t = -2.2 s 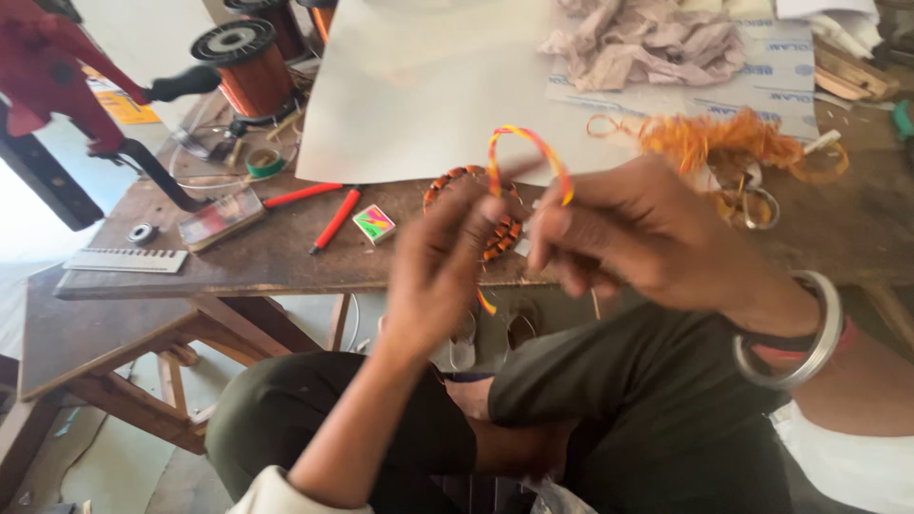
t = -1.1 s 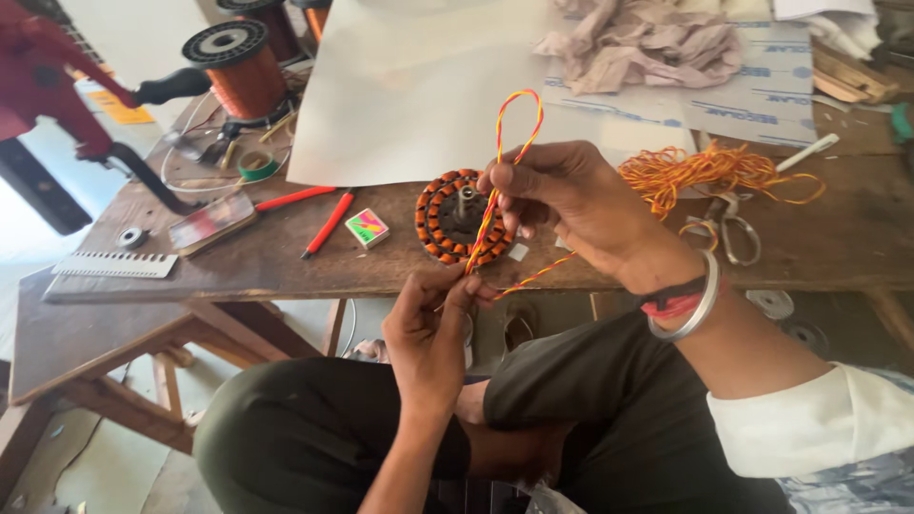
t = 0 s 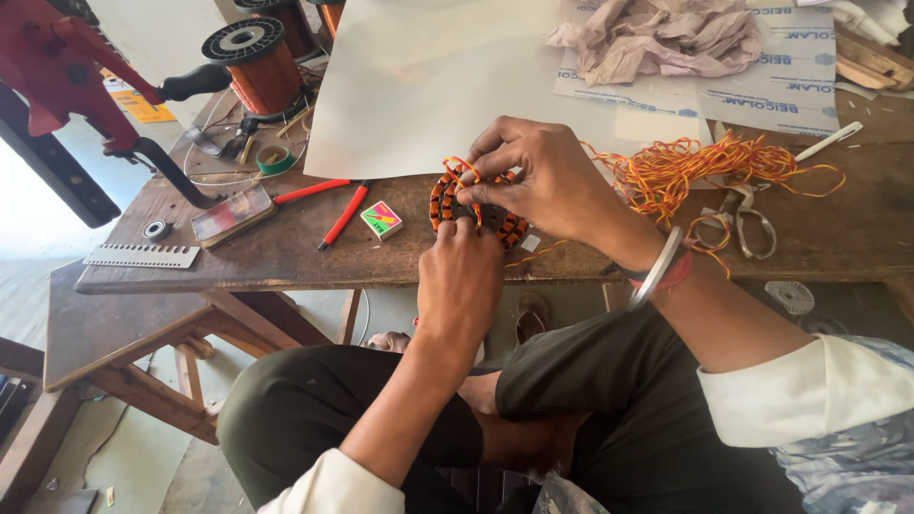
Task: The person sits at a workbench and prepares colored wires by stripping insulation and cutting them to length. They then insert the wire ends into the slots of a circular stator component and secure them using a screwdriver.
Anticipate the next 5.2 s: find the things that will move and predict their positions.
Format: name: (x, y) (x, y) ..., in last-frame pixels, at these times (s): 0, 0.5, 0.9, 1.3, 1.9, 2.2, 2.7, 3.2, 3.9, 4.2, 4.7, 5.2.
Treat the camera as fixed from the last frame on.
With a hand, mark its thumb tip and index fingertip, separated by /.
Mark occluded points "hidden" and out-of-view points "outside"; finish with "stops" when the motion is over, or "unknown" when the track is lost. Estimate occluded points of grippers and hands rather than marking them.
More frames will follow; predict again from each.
red and yellow wire length: (466, 174) (457, 192) (371, 135) (453, 17) (410, 63) (404, 61) (429, 80) (454, 128) (470, 118) (487, 173) (478, 235) (416, 254)
tangled orange wire bundle: (700, 166) (700, 166) (700, 166) (700, 166) (716, 182) (710, 189) (680, 193) (680, 193) (680, 193) (678, 186) (866, 134) (869, 118)
large metal scissors: (735, 211) (735, 211) (735, 211) (732, 222) (855, 256) (893, 294) (784, 303) (577, 228) (720, 226) (682, 161) (835, 106) (845, 173)
left hand: (483, 255)/(477, 246) (462, 247)/(471, 231) (479, 180)/(484, 171) (524, 78)/(538, 74) (489, 98)/(499, 91) (487, 100)/(496, 93) (517, 121)/(524, 117) (560, 173)/(581, 157) (574, 201)/(600, 190) (584, 257)/(608, 243) (556, 302)/(566, 295) (506, 335)/(522, 328)
right hand: (468, 200)/(465, 176) (468, 213)/(456, 186) (714, 208)/(729, 178) (728, 211)/(750, 185) (840, 262)/(838, 226) (891, 354)/(890, 296) (838, 423)/(732, 309) (678, 286)/(580, 255) (658, 236)/(742, 158) (665, 222)/(693, 148) (850, 113)/(878, 49) (794, 205)/(831, 151)

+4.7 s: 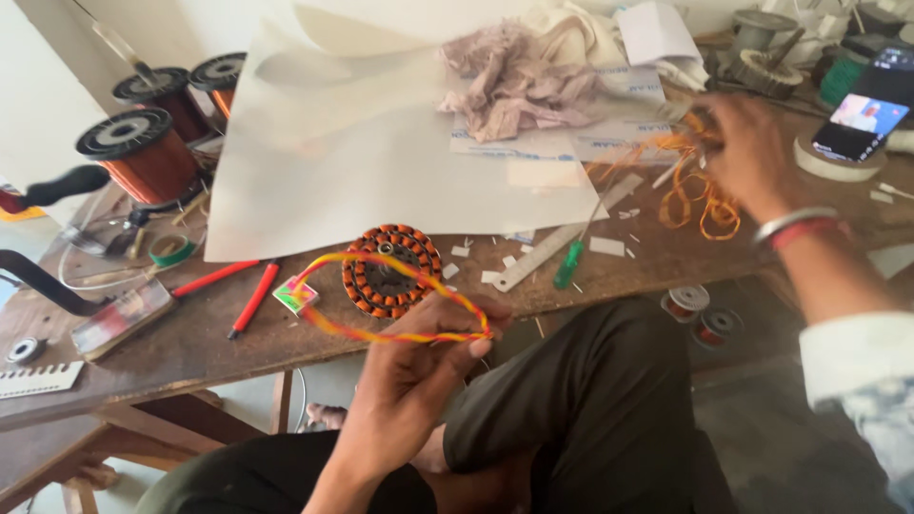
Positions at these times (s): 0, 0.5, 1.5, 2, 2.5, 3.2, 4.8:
red and yellow wire length: (393, 297) (334, 326) (443, 339) (457, 342) (518, 383) hidden hidden
tangled orange wire bundle: (693, 164) (694, 151) (648, 170) stops
large metal scissors: (671, 143) (693, 193) (649, 189) stops
large white sheet: (357, 136) (357, 136) (332, 152) hidden hidden (485, 101) (385, 94)
thin yellow sleeve tube: hidden hidden hidden (339, 143) (339, 143) (352, 136) (267, 107)
left hand: (478, 348)/(485, 339) (439, 390)/(453, 379) (432, 430)/(438, 422) (440, 430)/(440, 421) (445, 425)/(449, 407) (258, 158)/(254, 146) outside
right hand: (687, 145)/(692, 96) (667, 222)/(683, 175) (455, 237)/(404, 190) unknown

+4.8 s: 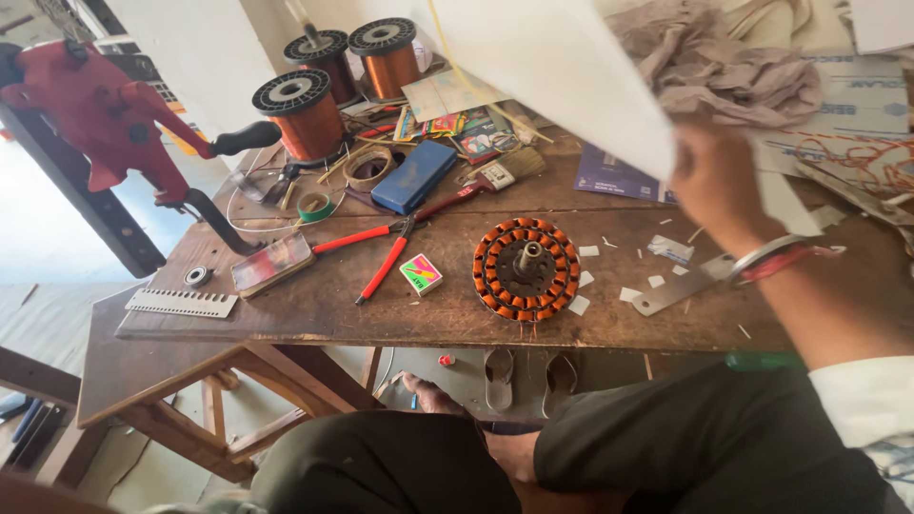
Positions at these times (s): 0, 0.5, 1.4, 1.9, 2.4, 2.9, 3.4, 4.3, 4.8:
red and yellow wire length: hidden hidden (397, 205) (455, 260) (551, 335) (565, 344) (586, 327) (586, 388) (723, 426)
large white sheet: (557, 71) (514, 122) (505, 137) stops
green-handled screwdriver: (764, 361) (764, 361) (804, 312) (708, 258) (726, 266) stops
thin yellow sleeve tube: (464, 79) (477, 127) (490, 178) stops
crumpled pinkish rag: (721, 71) (710, 89) stops
blue-printed laminate sheet: (828, 114) (839, 133) stops
left hand: outside (186, 51)/(201, 72) (363, 212)/(356, 201) (389, 243)/(384, 255) (532, 336)/(510, 353) (518, 334)/(508, 344) (527, 340)/(532, 314) (568, 394)/(563, 387) (613, 490)/(609, 476)
right hand: (679, 139)/(661, 122) (593, 240)/(576, 185) (792, 346)/(778, 303) (721, 266)/(681, 245) (576, 343)/(552, 329) (606, 347)/(596, 335) (639, 351)/(625, 340) (602, 387)/(599, 378) (898, 305)/(888, 288)

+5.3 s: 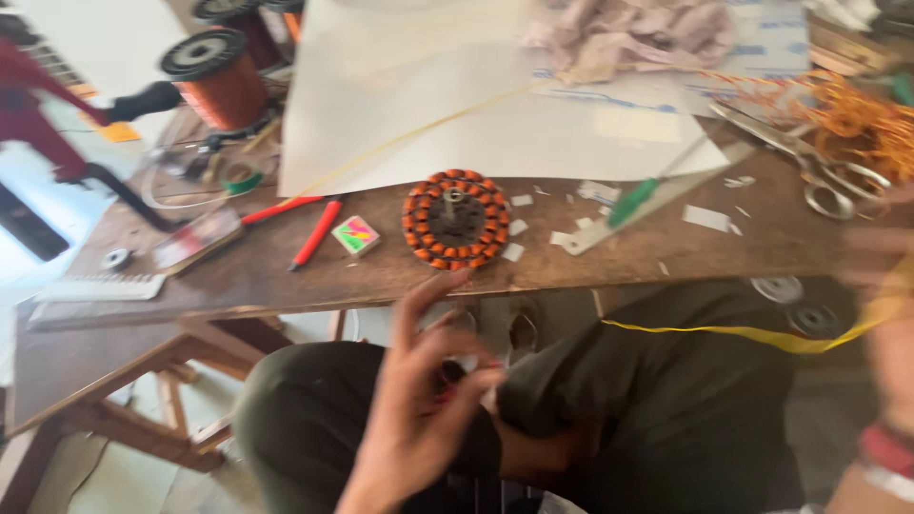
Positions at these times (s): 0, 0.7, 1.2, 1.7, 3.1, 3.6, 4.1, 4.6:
red and yellow wire length: (743, 333) (450, 315) (460, 250) (460, 250) (460, 250) (563, 372) (502, 413) (562, 329)
copper-wound circular stator: (456, 220) (456, 220) (456, 220) (456, 221) (482, 230) stops
left hand: (495, 378)/(483, 364) (231, 213)/(224, 198) (288, 148)/(289, 111) (252, 132)/(243, 112) (400, 259)/(401, 239) (455, 284)/(461, 204) (469, 296)/(496, 297) (542, 325)/(566, 331)

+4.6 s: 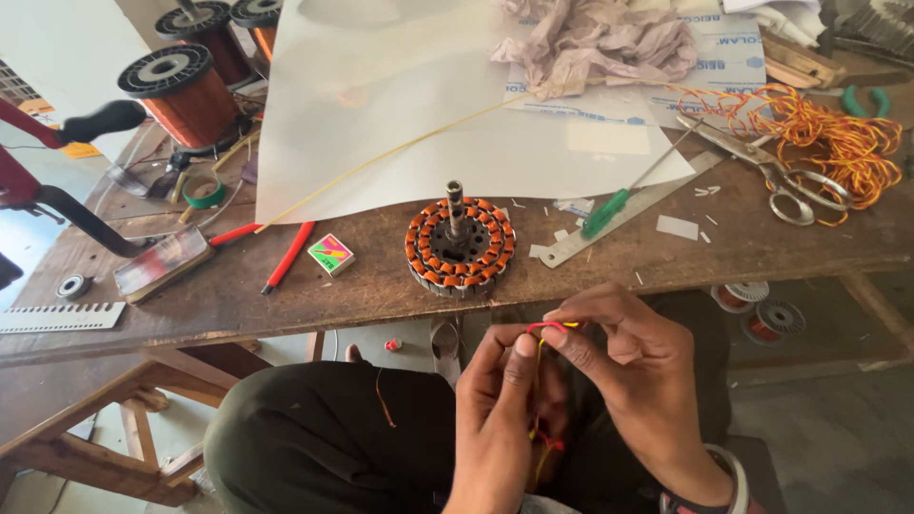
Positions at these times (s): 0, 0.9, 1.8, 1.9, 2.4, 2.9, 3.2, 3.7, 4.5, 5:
red and yellow wire length: (543, 343) (544, 350) (565, 329) (564, 329) (561, 345) (569, 342) (545, 336) (540, 301) (534, 247) (554, 253)
large metal scissors: (768, 167) (768, 167) (768, 167) (768, 167) (768, 167) (768, 167) (768, 167) (769, 164) (773, 328) (604, 309)
left hand: (524, 339)/(547, 344) (537, 362)/(548, 359) (552, 343)/(556, 348) (550, 344)/(554, 349) (553, 348)/(557, 341) (559, 353)/(562, 349) (537, 347)/(539, 342) (525, 312)/(527, 311) (518, 258)/(523, 257) (533, 269)/(532, 271)
right hand: (554, 340)/(558, 316) (555, 356)/(550, 338) (589, 336)/(582, 306) (590, 337)/(584, 308) (588, 349)/(579, 332) (598, 348)/(589, 328) (716, 222)/(713, 202) (780, 198)/(768, 149) (734, 327)/(759, 237) (596, 379)/(614, 260)

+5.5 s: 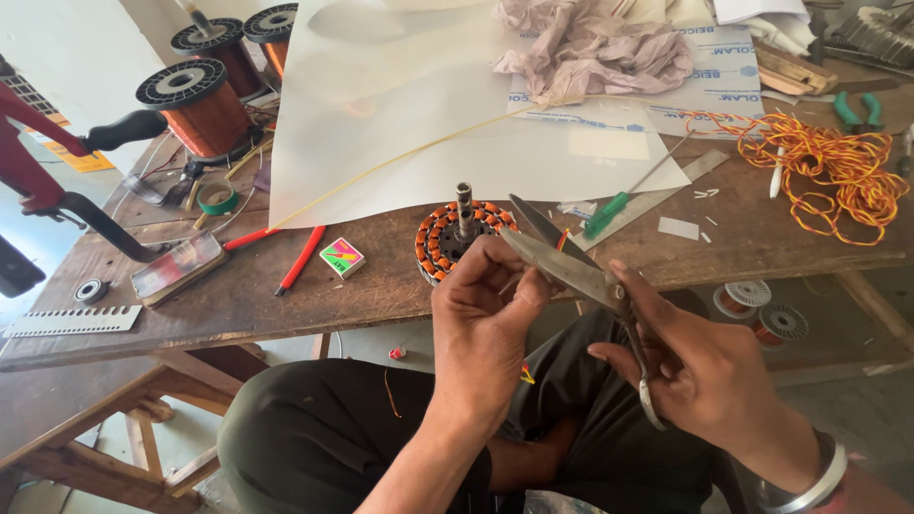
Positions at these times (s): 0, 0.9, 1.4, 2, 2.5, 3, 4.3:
red and yellow wire length: (560, 246) (561, 252) (565, 250) (564, 241) (524, 347) (569, 272) (528, 397)
large metal scissors: (614, 293) (618, 294) (617, 298) (614, 292) (624, 281) (672, 166) (612, 279)
left hand: (543, 271)/(545, 270) (543, 279)/(543, 266) (545, 277)/(545, 273) (548, 275)/(550, 268) (538, 272)/(546, 258) (557, 286)/(560, 275) (519, 274)/(530, 269)
right hand: (599, 359)/(621, 261) (595, 389)/(614, 262) (590, 365)/(615, 265) (595, 350)/(621, 264) (609, 371)/(630, 256) (610, 266)/(628, 170) (610, 367)/(621, 251)

